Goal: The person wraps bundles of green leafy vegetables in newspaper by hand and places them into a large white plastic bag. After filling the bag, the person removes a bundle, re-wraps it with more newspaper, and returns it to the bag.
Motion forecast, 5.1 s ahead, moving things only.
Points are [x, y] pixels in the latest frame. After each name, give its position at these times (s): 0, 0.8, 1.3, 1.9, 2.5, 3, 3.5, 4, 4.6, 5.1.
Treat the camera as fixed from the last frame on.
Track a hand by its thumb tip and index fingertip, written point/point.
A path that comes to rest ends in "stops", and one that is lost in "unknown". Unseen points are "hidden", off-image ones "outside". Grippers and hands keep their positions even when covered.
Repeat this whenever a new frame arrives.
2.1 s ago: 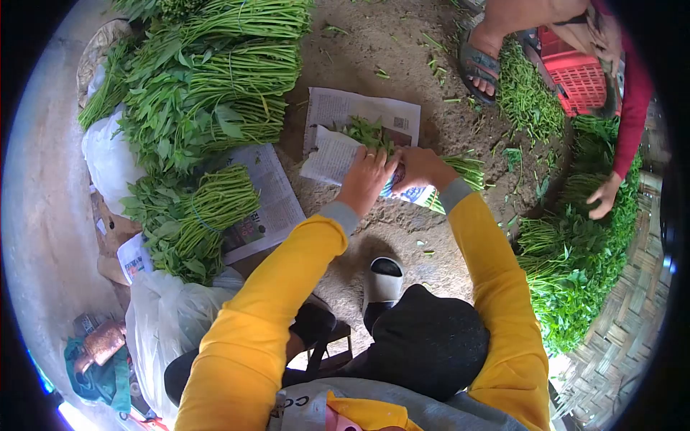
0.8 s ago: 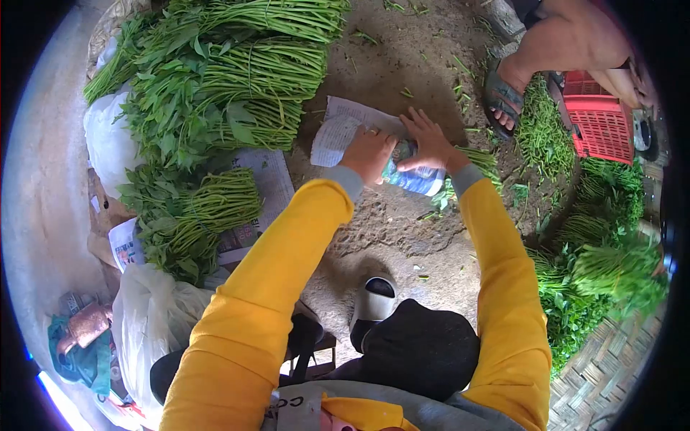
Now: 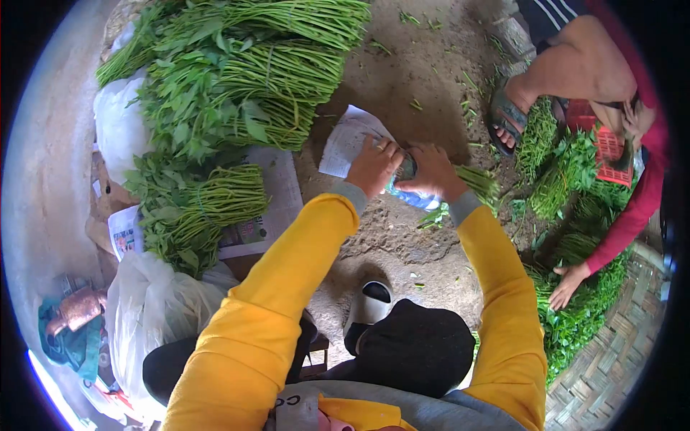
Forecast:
bundle of leafy greens: [453, 185] [431, 194] [72, 391] [122, 414] [147, 391] [171, 369] [122, 349] [151, 323] [124, 348] [124, 314]
newspaper sheet with colorful print: [379, 159] [416, 100] hidden [112, 394] [171, 399] [195, 379] [157, 364] [180, 360] [163, 376] hidden
large white plastic bag: [156, 318] [156, 318] [190, 342] [189, 391] [177, 383] [169, 397] [154, 391] [149, 377] [149, 375] [152, 360]
left hand: [385, 180]/[401, 152] [128, 388]/[94, 362] [141, 376]/[132, 367] [140, 418]/[123, 406] [140, 420]/[137, 412] outside outside/[124, 428] outside outside/[132, 430] [149, 427]/[145, 427]
right hand: [400, 189]/[410, 150] [428, 157]/[443, 119] unknown

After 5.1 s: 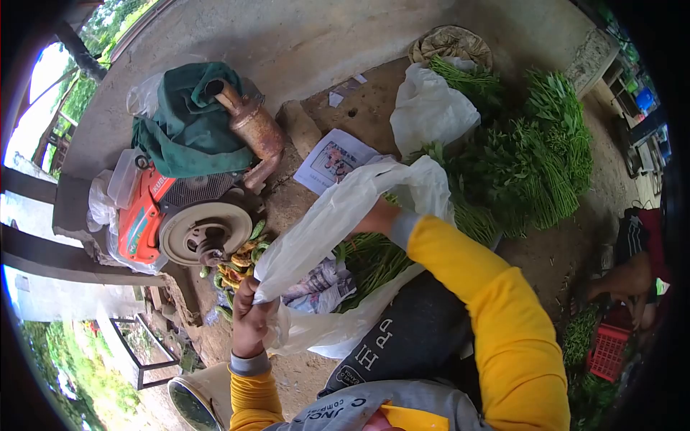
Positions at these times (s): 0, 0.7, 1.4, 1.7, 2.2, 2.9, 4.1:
bundle of leafy greens: [383, 203] [372, 209] [362, 215] stops
large white plastic bag: [345, 253] [348, 251] [372, 231] stops
folded newspaper with portrait photos: [336, 163] [336, 163] [336, 163] [336, 163] [336, 163] [335, 165] [562, 316]
left hand: [272, 298]/[264, 294] [267, 300]/[264, 299] [325, 231]/[319, 192] [379, 166]/[385, 129] [359, 177]/[358, 156] [310, 168]/[309, 172] [594, 278]/[603, 266]
right hand: [344, 237]/[327, 208] [376, 237]/[366, 203] [477, 273]/[479, 280] [476, 273]/[479, 277] [477, 286]/[474, 288] [476, 291]/[473, 290] [614, 295]/[636, 287]

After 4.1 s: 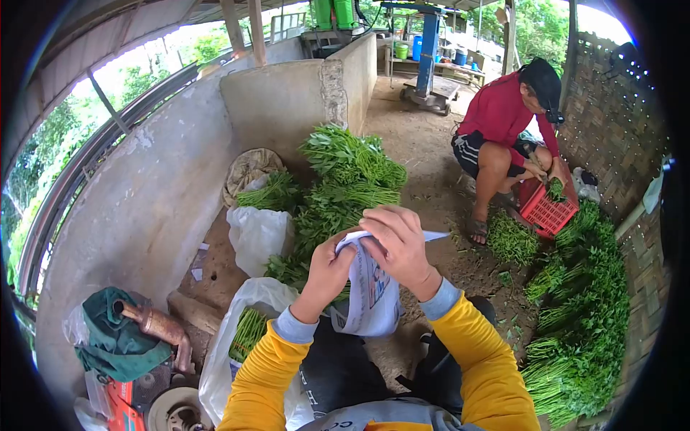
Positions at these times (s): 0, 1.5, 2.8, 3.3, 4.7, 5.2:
folded newspaper with portrait photos: [369, 282] [341, 258] [326, 264] stops
newspaper sheet with orchestra ad: hidden hidden [404, 257] [380, 283] [382, 280] [386, 292]
left hand: [351, 248]/[360, 233] [293, 255]/[277, 240] [365, 230]/[366, 232] [369, 247]/[365, 240] [370, 254]/[367, 243] [368, 252]/[366, 252]
right hand: [368, 240]/[365, 221] [323, 200]/[325, 199] [381, 245]/[383, 230] [376, 253]/[372, 248] [372, 250]/[369, 247] [370, 256]/[367, 248]

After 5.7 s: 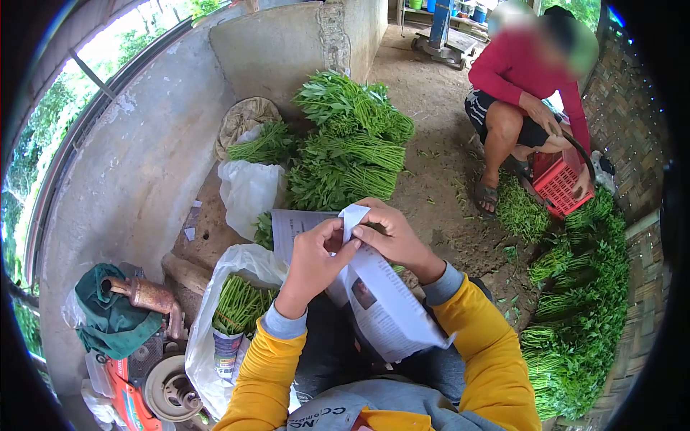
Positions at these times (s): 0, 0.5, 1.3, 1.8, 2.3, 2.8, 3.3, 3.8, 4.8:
newspaper sheet with orchestra ad: [383, 296] [384, 285] [318, 291] [249, 326] [261, 329] [274, 333] [283, 351] [275, 229] [441, 247]
torn newspaper half sheet: hidden hidden [388, 273] [350, 265] [301, 295] [297, 311] [363, 286] [518, 284] [486, 321]
left hand: [356, 240]/[351, 229] [362, 242]/[357, 235] [261, 235]/[257, 250] [154, 327]/[155, 332] [266, 268]/[262, 254] [281, 263]/[283, 266] [259, 325]/[267, 307] [236, 230]/[234, 221] [429, 223]/[422, 216]
right hand: [354, 233]/[351, 225] [361, 232]/[357, 226] [426, 203]/[427, 197] [314, 242]/[311, 230] [293, 257]/[292, 247] [296, 279]/[302, 269] [401, 285]/[413, 269] [546, 305]/[552, 303] [501, 302]/[513, 295]

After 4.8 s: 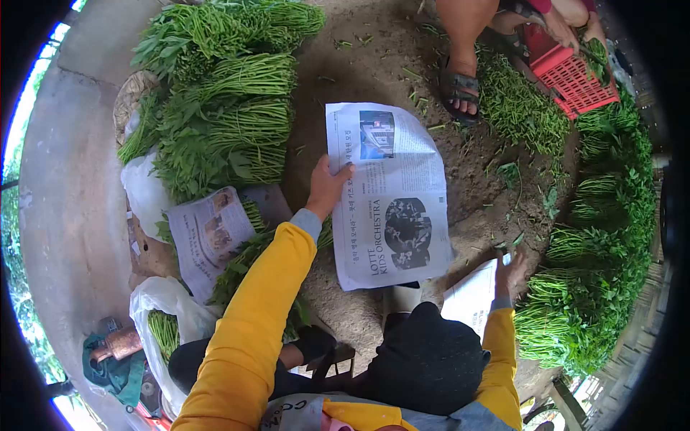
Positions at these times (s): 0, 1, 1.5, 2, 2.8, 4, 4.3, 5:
newspaper sheet with orchestra ad: [388, 196] [409, 183] [410, 183] [373, 210] [368, 201] [368, 201] [368, 201] [364, 206]
bundle of leafy greens: [264, 269] [268, 245] [235, 229] [275, 237] [390, 243] [381, 232] [377, 240] [392, 238]
left hand: [353, 169]/[341, 156] [280, 243]/[268, 186] [242, 248]/[250, 179] [327, 248]/[370, 222] [362, 297]/[376, 288] [368, 272]/[371, 267] [368, 274]/[372, 268] [375, 245]/[376, 243]
right hand: [497, 255]/[516, 245] [390, 261]/[388, 241] [384, 252]/[385, 244] [373, 230]/[353, 237] [439, 248]/[422, 225] [407, 253]/[409, 210] [407, 262]/[404, 220] [389, 297]/[382, 277]

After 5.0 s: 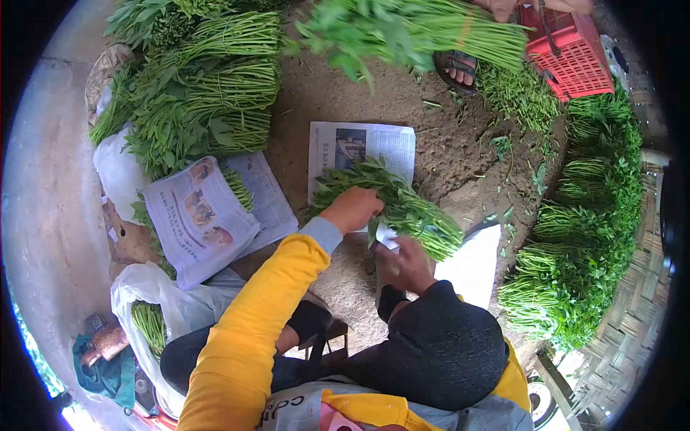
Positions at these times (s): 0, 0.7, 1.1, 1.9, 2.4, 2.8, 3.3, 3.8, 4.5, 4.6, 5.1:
large white plastic bag: [167, 321] [167, 321] [167, 321] [167, 321] [167, 321] [167, 321] [167, 321] [167, 321] [167, 321] [204, 348] [216, 363]
newspaper sheet with orchestra ad: [361, 172] [363, 175] [362, 175] [361, 172] [358, 160] [359, 154] [348, 151] [347, 163] hidden hidden [170, 402]
bundle of leafy greens: [388, 207] [400, 199] [418, 196] [412, 186] [428, 167] [427, 152] [424, 137] [439, 167] [73, 314] [96, 406] [164, 402]
left hand: [370, 215]/[371, 213] [370, 197]/[374, 191] [372, 196]/[371, 187] [360, 197]/[364, 180] [349, 190]/[355, 171] [348, 178]/[349, 151] [357, 196]/[355, 184] [319, 220]/[316, 198] [191, 413]/[171, 414] [197, 408]/[181, 404] [200, 425]/[199, 417]
right hand: [386, 269]/[380, 249] [388, 244]/[377, 226] [390, 213]/[381, 189] [384, 203]/[377, 180] [386, 204]/[365, 160] [379, 187]/[361, 144] [377, 171]/[356, 130] [373, 179]/[355, 140] unknown

